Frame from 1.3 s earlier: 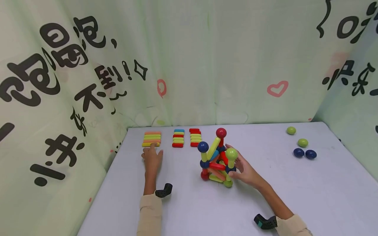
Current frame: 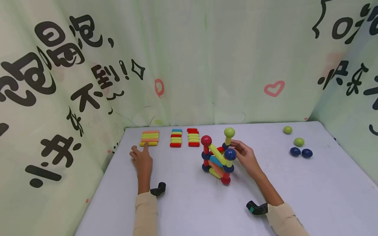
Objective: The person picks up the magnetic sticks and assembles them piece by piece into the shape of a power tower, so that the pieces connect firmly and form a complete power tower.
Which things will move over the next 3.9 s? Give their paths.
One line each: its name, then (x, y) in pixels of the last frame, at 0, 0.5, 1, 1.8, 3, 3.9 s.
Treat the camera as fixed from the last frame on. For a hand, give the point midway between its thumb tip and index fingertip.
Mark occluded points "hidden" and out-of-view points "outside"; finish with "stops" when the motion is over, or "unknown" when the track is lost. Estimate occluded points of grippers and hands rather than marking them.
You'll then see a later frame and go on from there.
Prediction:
long yellow stick: (149, 144) (150, 150) (188, 139) (214, 141) (214, 140) (210, 142)
left hand: (153, 147) (154, 149) (193, 139) (213, 146) (171, 149) (157, 141)
right hand: (234, 144) (233, 143) (229, 144) (225, 139) (226, 154) (228, 161)

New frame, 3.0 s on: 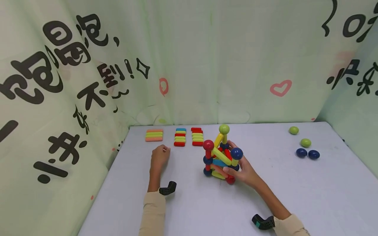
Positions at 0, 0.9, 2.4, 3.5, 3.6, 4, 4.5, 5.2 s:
magnetic stick and ball tower: (221, 159) (224, 159) (227, 154) stops
long yellow stick: (218, 140) (214, 142) (225, 151) stops
long orange stick: (154, 140) (155, 139) (220, 131) (226, 136) stops
short red stick: (180, 144) (180, 144) (180, 144) (180, 144) (180, 144) (180, 144) (188, 144) (211, 123)
left hand: (175, 149) (161, 140) (223, 135) (203, 141) (195, 141) (186, 144) (194, 144) (218, 123)
right hand: (230, 154) (232, 161) (242, 136) (244, 143) (244, 143) (243, 145) (242, 145) (245, 141)

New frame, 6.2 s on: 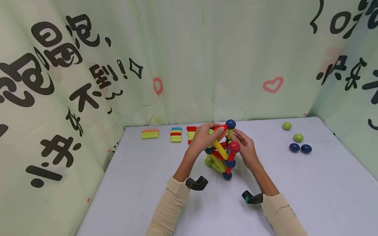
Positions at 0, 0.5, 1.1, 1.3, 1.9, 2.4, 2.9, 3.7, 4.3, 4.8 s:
magnetic stick and ball tower: (222, 151) (225, 153) (233, 154) (235, 154) (230, 156) (229, 155) (229, 156) (226, 156) (223, 154) (223, 153)
long lime green stick: hidden hidden (241, 154) (240, 154) (230, 156) (230, 156) (229, 156) (226, 156) (221, 154) (223, 153)
long yellow stick: (221, 150) (221, 149) (224, 145) (226, 141) (223, 140) (223, 140) (225, 141) (223, 141) (219, 140) hidden
long orange stick: (223, 135) (228, 138) (237, 141) (238, 142) (234, 145) (234, 145) (234, 145) (233, 146) (229, 146) (230, 144)
short red stick: (221, 128) (228, 131) (238, 133) (240, 134) (238, 137) (237, 137) (238, 138) (236, 139) (233, 138) (233, 136)
short red stick: (195, 142) (195, 142) (196, 143) (195, 144) (206, 133) (217, 135) (222, 138) (220, 137) (217, 135) (218, 134)
short lime green stick: (194, 138) (194, 138) (194, 138) (194, 138) hidden hidden hidden (195, 139) (198, 126) (209, 132)
left hand: (226, 127) (205, 130) (199, 144) (199, 144) (211, 133) (221, 134) (225, 137) (198, 140) (204, 129) (214, 134)
right hand: (236, 132) (240, 140) (244, 153) (245, 156) (235, 155) (236, 154) (234, 156) (232, 156) (228, 154) (232, 152)

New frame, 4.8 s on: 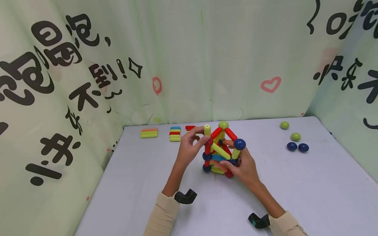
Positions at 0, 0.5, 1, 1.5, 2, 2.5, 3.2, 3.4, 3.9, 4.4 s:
short lime green stick: (207, 131) (224, 142) stops
short lime green stick: (175, 140) (175, 140) (175, 140) (175, 140) (175, 140) (175, 140) (175, 140) (176, 141) (191, 127) (220, 116)
left hand: (213, 133) (225, 142) (225, 143) (208, 132) (174, 141) (156, 137) (178, 138) (182, 141) (198, 129) (224, 117)
right hand: (230, 151) (244, 145) (238, 148) (232, 153) (227, 162) (226, 162) (226, 162) (226, 162) (226, 165) (226, 166)

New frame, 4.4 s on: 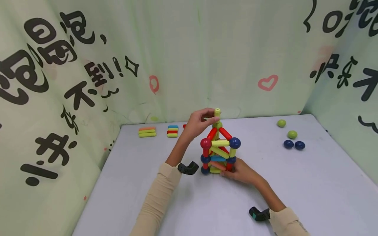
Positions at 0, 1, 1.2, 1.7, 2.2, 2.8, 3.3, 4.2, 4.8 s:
short lime green stick: (172, 135) (174, 135) (174, 136) (183, 137) (207, 120) (236, 132) stops
short lime green stick: (190, 134) (190, 134) (190, 134) (190, 134) (190, 134) (190, 134) (190, 134) (191, 140) (196, 127)
left hand: (222, 115) (180, 133) (180, 136) (189, 136) (214, 123) (240, 135) (200, 118) (196, 141) (202, 129)

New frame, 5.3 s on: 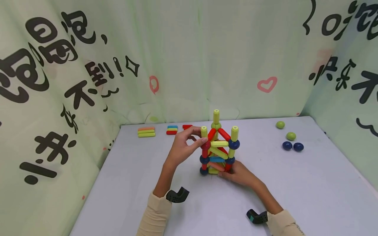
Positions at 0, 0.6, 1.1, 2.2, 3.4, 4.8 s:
short lime green stick: (216, 117) (217, 116) (217, 116) (217, 116) (217, 118) (209, 124)
short lime green stick: (204, 133) (205, 133) (205, 134) (204, 134) (205, 134) (208, 144)
dark blue magnetic ball: (287, 146) (287, 146) hidden (236, 108) (218, 106) (209, 113)
dark blue magnetic ball: (298, 147) (298, 147) (298, 147) (298, 147) (298, 147) (252, 116)
left hand: (210, 136) (212, 143) (213, 143) (214, 144) (207, 137) (215, 150)
right hand: (223, 165) (231, 164) (281, 138) (240, 109) (274, 123) (255, 116)

